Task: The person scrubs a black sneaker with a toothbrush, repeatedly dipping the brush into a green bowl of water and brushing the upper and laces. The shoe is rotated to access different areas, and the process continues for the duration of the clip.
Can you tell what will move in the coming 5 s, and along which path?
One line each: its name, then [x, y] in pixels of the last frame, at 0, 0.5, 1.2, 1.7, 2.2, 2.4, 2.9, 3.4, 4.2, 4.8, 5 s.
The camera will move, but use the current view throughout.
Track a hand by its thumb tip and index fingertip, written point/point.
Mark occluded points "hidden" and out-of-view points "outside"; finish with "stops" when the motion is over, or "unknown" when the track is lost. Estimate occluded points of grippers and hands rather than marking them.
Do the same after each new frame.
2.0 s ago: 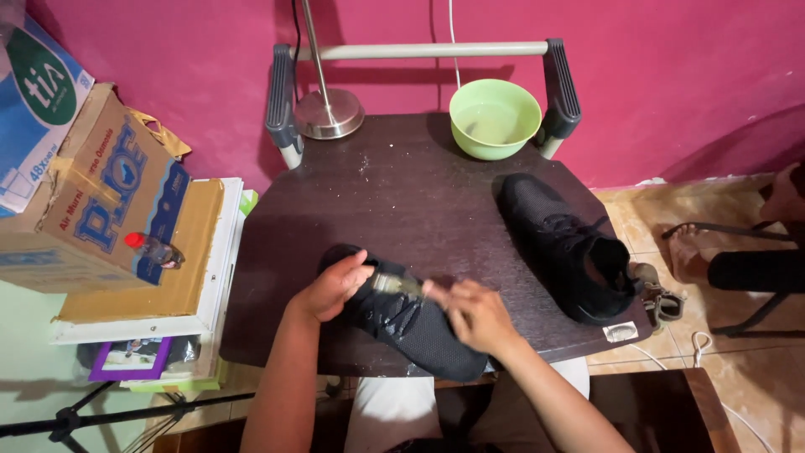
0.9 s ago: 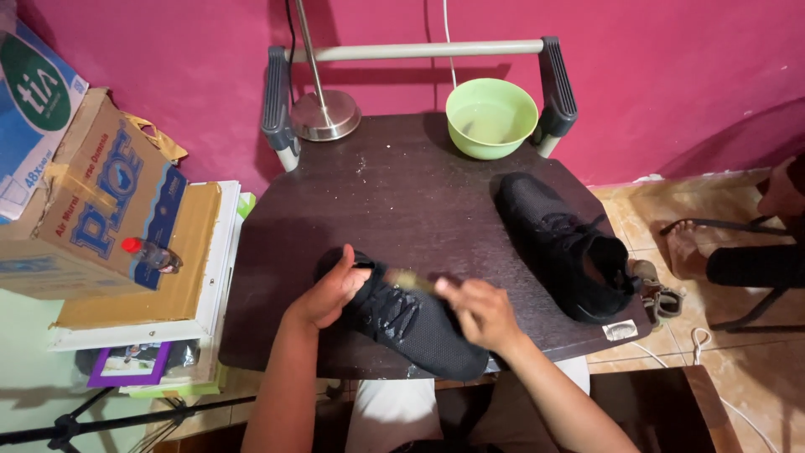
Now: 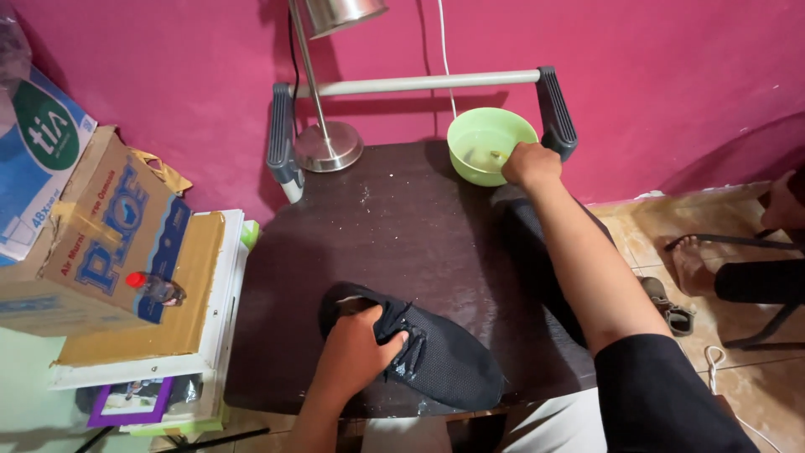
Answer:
black sneaker: [413, 349] [409, 346] [409, 335] [407, 336] [409, 338] [409, 337] [410, 335] [413, 337] [412, 327] stops
yellowish toothbrush: [506, 159] [514, 151] [456, 244] [438, 332] [431, 355] [431, 353] [443, 318] [443, 341] [442, 335] [443, 322] [449, 315]
left hand: [405, 336]/[371, 342] [394, 314]/[385, 329] [390, 339]/[394, 312] [366, 327]/[352, 327] [376, 323]/[366, 326] [374, 319]/[363, 324] [388, 305]/[394, 302] [409, 308]/[381, 299] [390, 294]/[399, 303] [386, 289]/[401, 301] [396, 302]/[382, 297]
right hand: [517, 164]/[523, 161] [524, 177]/[520, 159] [488, 285]/[467, 258] [488, 356]/[453, 335] [480, 361]/[444, 353] [479, 357]/[446, 349] [484, 336]/[456, 323] [481, 346]/[456, 341] [481, 340]/[472, 346] [480, 330]/[478, 340] [485, 327]/[479, 334]

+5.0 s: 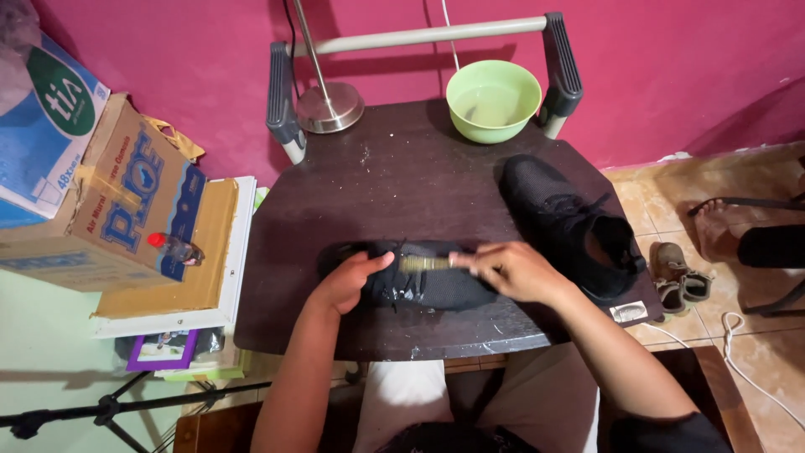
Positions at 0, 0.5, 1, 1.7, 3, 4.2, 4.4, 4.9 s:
yellowish toothbrush: [438, 263] [431, 285] [432, 260] [430, 287] [416, 288] [432, 289] [436, 266] [502, 111]
left hand: [391, 254]/[380, 252] [395, 257]/[393, 251] [377, 258]/[380, 255] [394, 256]/[399, 255] [395, 244]/[389, 247] [389, 251]/[394, 249] [391, 248]/[391, 248] [414, 269]/[408, 251]
right hand: [472, 274]/[467, 282] [465, 288]/[443, 285] [468, 271]/[444, 262] [465, 287]/[444, 286] [454, 288]/[430, 286] [470, 300]/[449, 296] [473, 283]/[461, 285] [515, 127]/[511, 116]

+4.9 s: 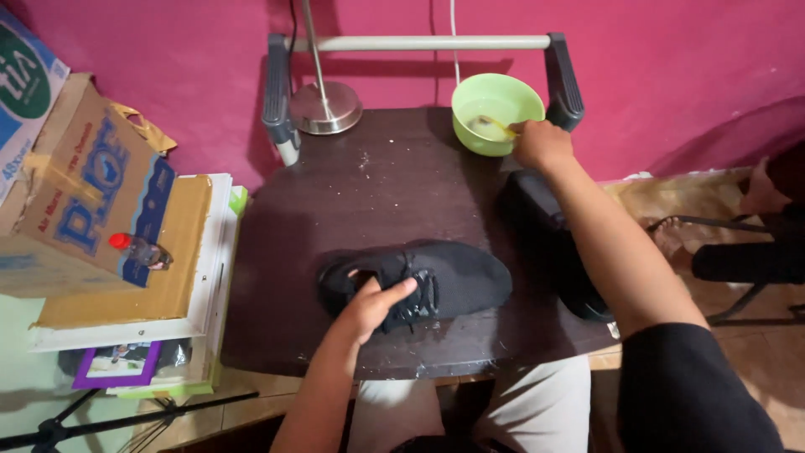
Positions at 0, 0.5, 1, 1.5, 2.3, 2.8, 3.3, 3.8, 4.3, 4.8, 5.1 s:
yellowish toothbrush: [503, 127] [514, 94] [527, 110] [526, 118] [442, 302] [446, 286] [445, 289] [440, 294] [444, 275] [440, 297] [445, 274]
left hand: [422, 285]/[411, 265] [415, 299]/[404, 273] [414, 273]/[406, 253] [411, 272]/[408, 255] [413, 251]/[407, 268] [402, 245]/[401, 262] [403, 245]/[401, 259] [408, 242]/[392, 253] [422, 235]/[387, 248] [405, 238]/[385, 250] [407, 234]/[382, 245]
right hand: [516, 144]/[511, 133] [529, 110]/[522, 100] [543, 133]/[534, 117] [542, 144]/[533, 126] [481, 308]/[457, 305] [484, 297]/[465, 297] [478, 298]/[456, 294] [475, 300]/[456, 298] [474, 286]/[455, 279] [472, 301]/[452, 293] [475, 286]/[454, 278]

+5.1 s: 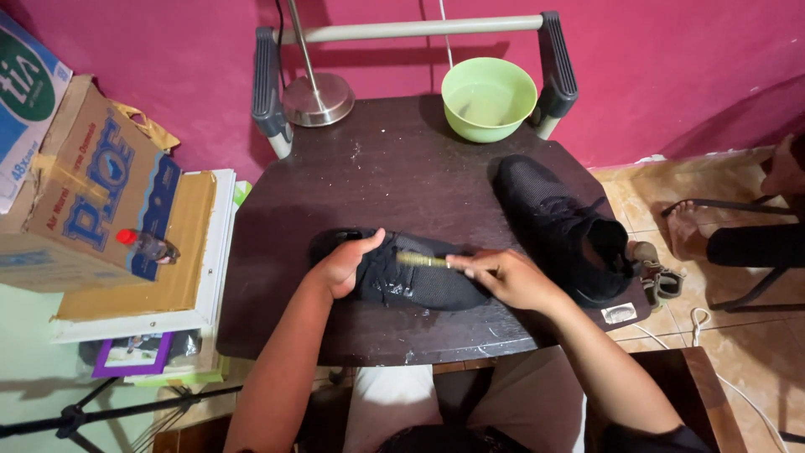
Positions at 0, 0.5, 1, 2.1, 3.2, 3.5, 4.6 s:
yellowish toothbrush: [434, 262] [435, 285] [434, 258] [450, 286] [453, 279] [448, 286] [443, 266]
right hand: [464, 272]/[443, 265] [465, 289]/[444, 281] [466, 266]/[447, 260] [478, 293]/[456, 285] [485, 282]/[463, 275] [480, 289]/[459, 284] [475, 250]/[461, 249]

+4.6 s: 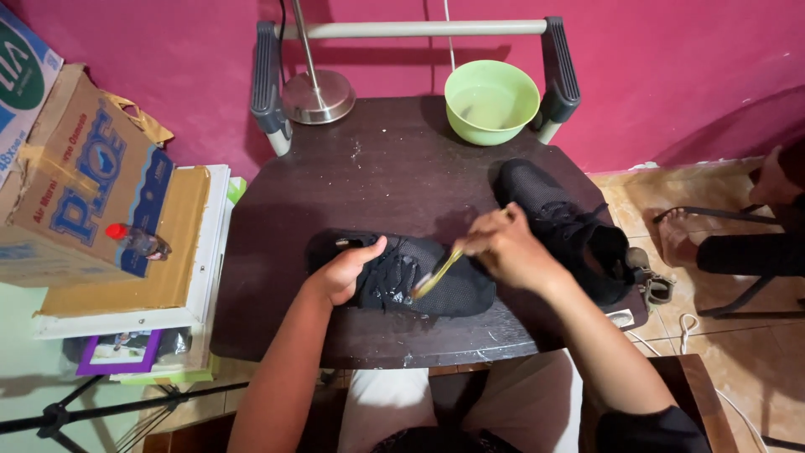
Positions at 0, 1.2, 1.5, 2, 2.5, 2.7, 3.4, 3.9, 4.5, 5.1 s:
yellowish toothbrush: [443, 269] [435, 264] [440, 253] [430, 265] [429, 268] [435, 251] [437, 253] [438, 264] [435, 270] [423, 295]
right hand: [475, 254]/[461, 252] [467, 246]/[450, 246] [473, 241]/[457, 238] [465, 262]/[450, 257] [465, 265]/[447, 259] [470, 254]/[458, 246] [473, 256]/[464, 253] [473, 264]/[467, 262] [475, 269]/[463, 264] [460, 287]/[450, 290]

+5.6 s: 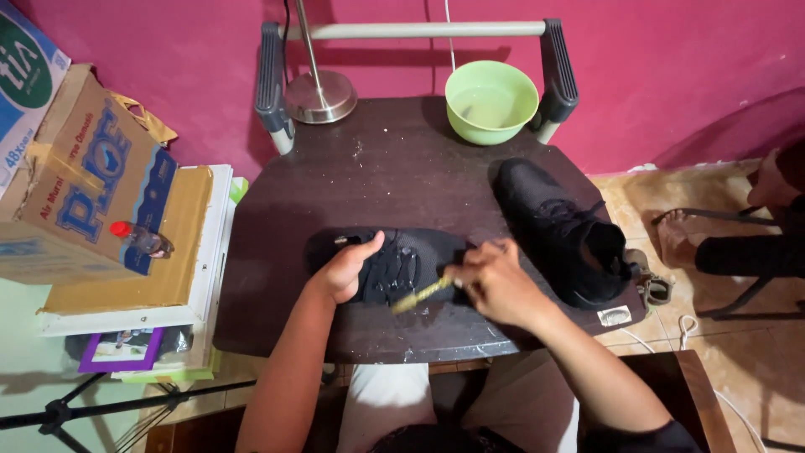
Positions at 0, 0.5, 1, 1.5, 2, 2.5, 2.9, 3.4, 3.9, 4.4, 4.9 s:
black sneaker: [400, 266] [401, 265] [401, 265] [401, 268] [401, 266] [401, 265] [400, 262] [394, 280] [398, 283] [342, 263] [355, 282]
yellowish toothbrush: [426, 292] [432, 271] [427, 272] [425, 257] [434, 257] [446, 270] [501, 120] [513, 110] [517, 100] [518, 113] [524, 107]
left hand: [396, 227]/[391, 236] [396, 226]/[380, 236] [393, 224]/[379, 235] [395, 228]/[377, 231] [395, 222]/[382, 230] [399, 226]/[378, 227] [396, 234]/[387, 245] [384, 287]/[364, 315] [301, 298]/[331, 322] [254, 282]/[294, 250] [307, 241]/[309, 226]
right hand: [462, 283]/[449, 279] [467, 270]/[457, 269] [462, 270]/[453, 267] [461, 263]/[453, 257] [474, 260]/[465, 257] [482, 269]/[471, 261] [535, 147]/[524, 130] [530, 116]/[536, 116] [535, 122]/[525, 104] [542, 144]/[526, 121] [539, 133]/[531, 114]

